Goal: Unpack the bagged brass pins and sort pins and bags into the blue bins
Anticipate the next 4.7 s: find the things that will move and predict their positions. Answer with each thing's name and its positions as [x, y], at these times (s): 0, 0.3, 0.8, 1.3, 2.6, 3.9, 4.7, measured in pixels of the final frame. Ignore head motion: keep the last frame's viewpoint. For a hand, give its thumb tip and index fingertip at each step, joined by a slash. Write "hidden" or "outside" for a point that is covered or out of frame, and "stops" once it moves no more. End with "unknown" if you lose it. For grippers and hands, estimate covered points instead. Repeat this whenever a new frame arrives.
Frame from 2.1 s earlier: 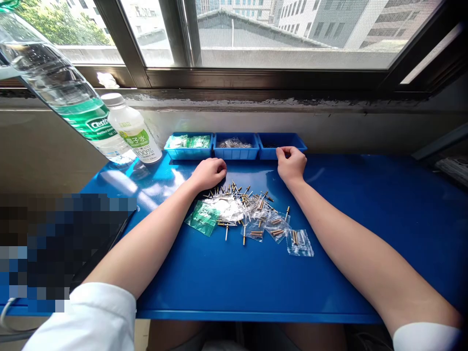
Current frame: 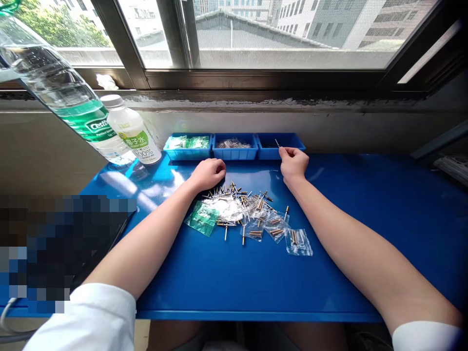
brass pin: hidden hidden [239, 190] [239, 189] [276, 146] hidden hidden
brass pin: hidden hidden hidden hidden [250, 194] [249, 191] [276, 143]
right hand: [280, 147]/[281, 149] [280, 146]/[281, 150] [256, 166]/[257, 167] [241, 189]/[237, 189] [284, 146]/[283, 147] [250, 193]/[250, 194] [280, 144]/[278, 146]

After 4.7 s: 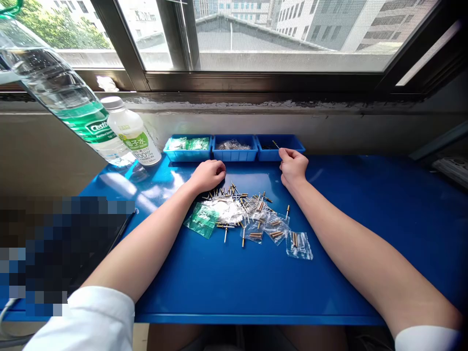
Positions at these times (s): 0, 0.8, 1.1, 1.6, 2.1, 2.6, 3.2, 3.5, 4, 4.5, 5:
brass pin: hidden hidden hidden [237, 188] [239, 182] [236, 181] [274, 145] [275, 147] hidden hidden hidden

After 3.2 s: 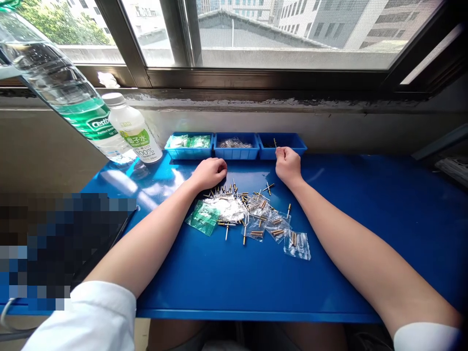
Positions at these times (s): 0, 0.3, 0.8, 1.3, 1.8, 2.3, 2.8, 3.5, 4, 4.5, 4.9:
brass pin: [268, 188] [268, 188] [268, 188] [266, 185] [266, 185] [274, 148] [281, 147] hidden hidden hidden hidden
brass pin: [269, 187] [269, 187] [269, 187] [269, 187] [269, 187] [269, 187] [269, 187] [269, 187] [269, 187] [261, 178] [262, 171]
right hand: [277, 146]/[275, 156] [280, 145]/[277, 156] [260, 162]/[269, 171] [269, 183]/[267, 183] [267, 184]/[267, 185] [278, 150]/[280, 154] [287, 148]/[287, 152] [279, 151]/[280, 154] [262, 180]/[264, 180] [259, 180]/[264, 180] [261, 164]/[261, 161]

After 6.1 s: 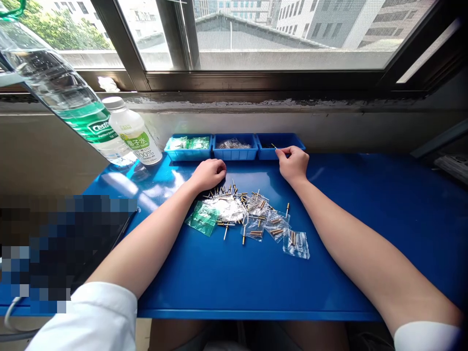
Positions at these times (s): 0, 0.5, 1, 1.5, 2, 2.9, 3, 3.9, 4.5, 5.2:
brass pin: [258, 193] [258, 193] [257, 192] [257, 178] [278, 143] hidden hidden hidden hidden hidden
brass pin: hidden hidden hidden hidden hidden hidden hidden [240, 184] [279, 142] hidden
right hand: [278, 149]/[279, 154] [269, 150]/[282, 164] [259, 192]/[255, 190] [259, 177]/[260, 177] [279, 144]/[278, 153] [251, 171]/[252, 173] [248, 175]/[241, 173] [246, 179]/[245, 182] [284, 145]/[280, 153] [274, 145]/[283, 164]

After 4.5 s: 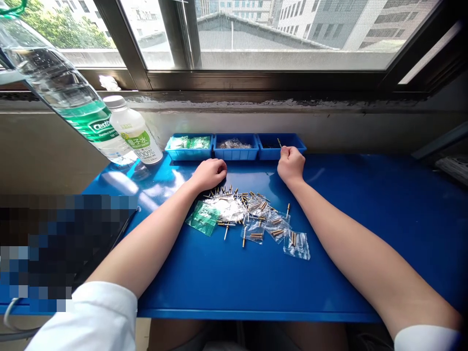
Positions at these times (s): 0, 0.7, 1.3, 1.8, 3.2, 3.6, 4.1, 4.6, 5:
brass pin: hidden hidden hidden [258, 191] [248, 175] [247, 177] [264, 155] [282, 145] [280, 147]
right hand: [285, 145]/[280, 154] [275, 145]/[283, 164] [265, 196]/[259, 190] [262, 193]/[262, 191] [255, 175]/[255, 178] [253, 175]/[253, 178] [268, 156]/[266, 160] [286, 148]/[284, 153] [284, 147]/[282, 154]

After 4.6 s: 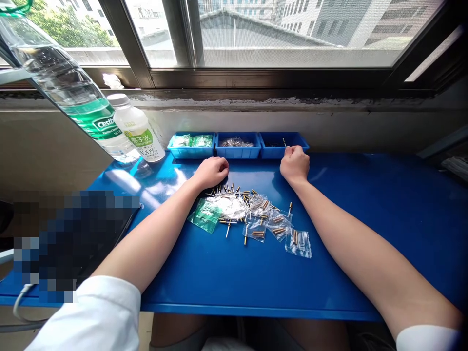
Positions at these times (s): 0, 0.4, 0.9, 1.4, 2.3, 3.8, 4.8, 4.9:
brass pin: hidden hidden hidden hidden [253, 189] [256, 176] [252, 174] [251, 174]
right hand: [288, 146]/[286, 151] [287, 146]/[284, 153] [287, 145]/[285, 152] [277, 147]/[280, 162] [253, 188]/[257, 185] [261, 172]/[256, 172] [259, 175]/[259, 177] [259, 173]/[259, 176]

